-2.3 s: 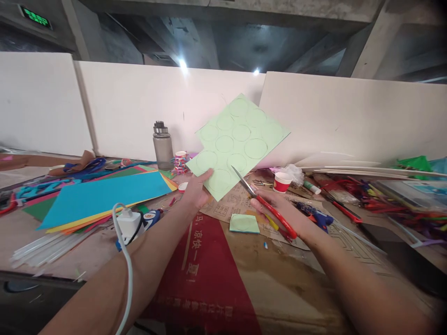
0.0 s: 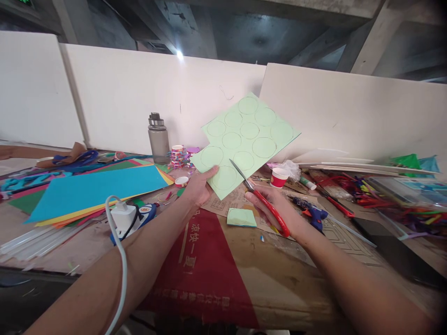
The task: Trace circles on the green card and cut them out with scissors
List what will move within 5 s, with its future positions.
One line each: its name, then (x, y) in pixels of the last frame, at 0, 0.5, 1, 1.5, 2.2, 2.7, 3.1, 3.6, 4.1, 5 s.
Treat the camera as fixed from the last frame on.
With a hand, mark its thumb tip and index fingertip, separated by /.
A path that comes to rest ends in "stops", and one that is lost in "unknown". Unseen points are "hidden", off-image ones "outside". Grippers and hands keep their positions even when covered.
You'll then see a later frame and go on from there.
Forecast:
red and yellow scissors: (257, 195) (256, 196) (258, 196) (258, 197) (259, 198) (255, 197) (254, 195) (254, 188) (252, 201) (253, 205)
large green card with traced circles: (247, 140) (253, 142) (252, 149) (252, 148) (235, 166) (231, 156) (226, 149) (231, 136) (226, 153) (262, 136)
left hand: (222, 166)/(219, 155) (220, 165)/(217, 160) (223, 167)/(221, 160) (221, 166)/(221, 161) (219, 168)/(214, 163) (213, 166)/(207, 153) (215, 170)/(213, 151) (219, 166)/(211, 166) (220, 175)/(208, 175) (219, 184)/(211, 178)
right hand: (244, 196)/(259, 207) (243, 198)/(254, 208) (242, 196)/(256, 209) (241, 197)/(257, 209) (246, 202)/(258, 210) (244, 200)/(247, 203) (246, 194)/(249, 188) (253, 195)/(255, 180) (242, 206)/(244, 205) (241, 210)/(251, 211)

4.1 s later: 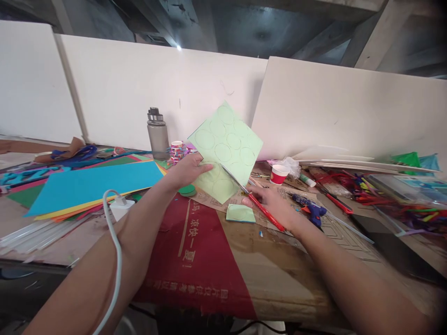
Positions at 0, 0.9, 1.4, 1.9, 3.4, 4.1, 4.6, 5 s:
red and yellow scissors: (251, 197) (252, 200) (250, 200) (252, 201) (254, 201) (252, 203) stops
large green card with traced circles: (226, 149) (262, 132) (259, 133) (256, 137) (265, 145) (270, 162) (268, 164) (285, 186)
green card piece with rounded corner: hidden hidden hidden hidden (213, 213) (209, 220) (207, 221) (203, 225)
left hand: (219, 171)/(207, 171) (218, 180)/(210, 174) (223, 181)/(216, 179) (220, 181)/(215, 179) (222, 187)/(218, 187) (220, 195)/(203, 196) (219, 194)/(205, 196) (217, 201)/(225, 195)
right hand: (242, 202)/(243, 201) (241, 205)/(250, 207) (239, 203)/(252, 209) (241, 207)/(256, 211) (243, 211)/(259, 212) (242, 214)/(252, 211) (242, 211)/(256, 213) (243, 217)/(254, 218)

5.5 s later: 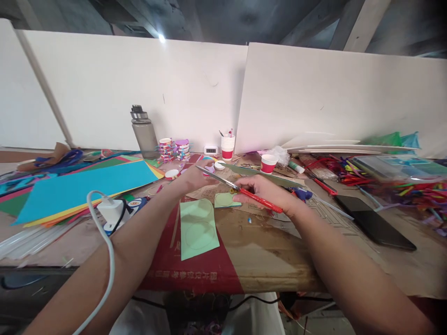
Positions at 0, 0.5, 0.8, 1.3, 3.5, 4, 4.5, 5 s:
red and yellow scissors: (241, 190) (245, 178) (282, 153) (280, 155) (241, 183) stops
large green card with traced circles: (258, 175) (248, 149) (207, 137) (219, 137) (204, 131) (206, 130) (210, 133) (213, 135)
left hand: (220, 183)/(219, 168) (218, 156)/(214, 160) (193, 149)/(188, 152) (201, 153)/(195, 154) (202, 153)/(199, 146) (202, 152)/(201, 145) (206, 156)/(206, 152) (209, 157)/(209, 155)
right hand: (231, 204)/(240, 201) (232, 187)/(234, 182) (265, 154)/(273, 155) (264, 154)/(270, 152) (230, 186)/(240, 193) stops

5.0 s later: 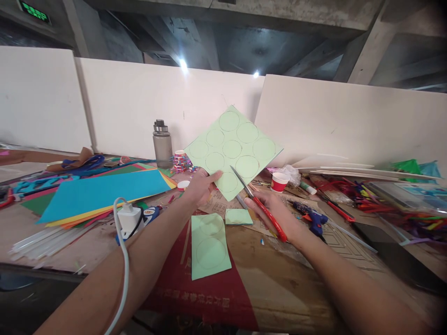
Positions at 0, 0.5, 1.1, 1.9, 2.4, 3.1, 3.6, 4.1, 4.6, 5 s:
large green card with traced circles: (233, 151) (234, 152) (231, 154) (237, 157) (234, 163) (242, 159) (243, 159) (241, 163) stops
left hand: (228, 172)/(226, 170) (229, 173)/(228, 170) (224, 168)/(222, 169) (230, 171)/(227, 169) (227, 169)/(221, 166) (232, 173)/(228, 174) (235, 175)/(230, 169) (236, 175)/(232, 170) (236, 176)/(233, 171) (232, 173)/(227, 169)
right hand: (244, 200)/(258, 212) (243, 200)/(256, 213) (240, 204)/(247, 213) (241, 203)/(255, 215) (239, 204)/(253, 217) (241, 204)/(253, 212) (243, 202)/(255, 213) stops

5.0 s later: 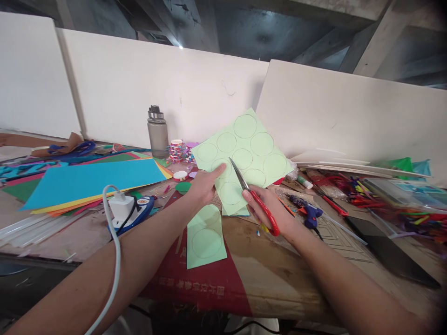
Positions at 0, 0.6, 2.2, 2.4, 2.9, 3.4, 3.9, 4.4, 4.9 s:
large green card with traced circles: (241, 155) (244, 154) (247, 164) (247, 162) (246, 163) (243, 166) (241, 167) (241, 168) (247, 167)
left hand: (230, 164)/(225, 159) (230, 163)/(226, 157) (233, 167)/(228, 163) (235, 166)/(232, 164) (220, 154)/(218, 153) (227, 157)/(222, 154) (217, 151)/(216, 151) (226, 156)/(223, 157) (226, 157)/(223, 156)

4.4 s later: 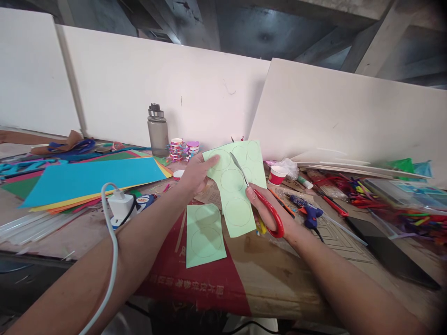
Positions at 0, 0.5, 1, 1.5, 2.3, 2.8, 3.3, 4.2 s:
red and yellow scissors: (256, 194) (257, 193) (259, 193) (262, 191) (273, 183) (297, 172) (284, 183) (298, 169)
large green card with traced circles: (241, 167) (247, 166) (253, 168) (260, 170) (262, 197) (262, 197) (266, 197) (266, 165)
long green card strip with curved notch: hidden hidden (239, 202) (242, 206) (235, 208) (240, 216) stops
left hand: (226, 155)/(224, 156) (227, 156)/(223, 155) (230, 163)/(228, 161) (234, 168)/(233, 165) (224, 181)/(221, 177) (245, 189)/(240, 194) (248, 198)/(248, 195) (246, 169)/(241, 172)
right hand: (245, 187)/(252, 204) (245, 187)/(253, 204) (247, 186)/(253, 202) (250, 184)/(256, 204) (270, 166)/(261, 180) (292, 155)/(283, 169) (288, 181)/(285, 181) (282, 171)/(289, 171)

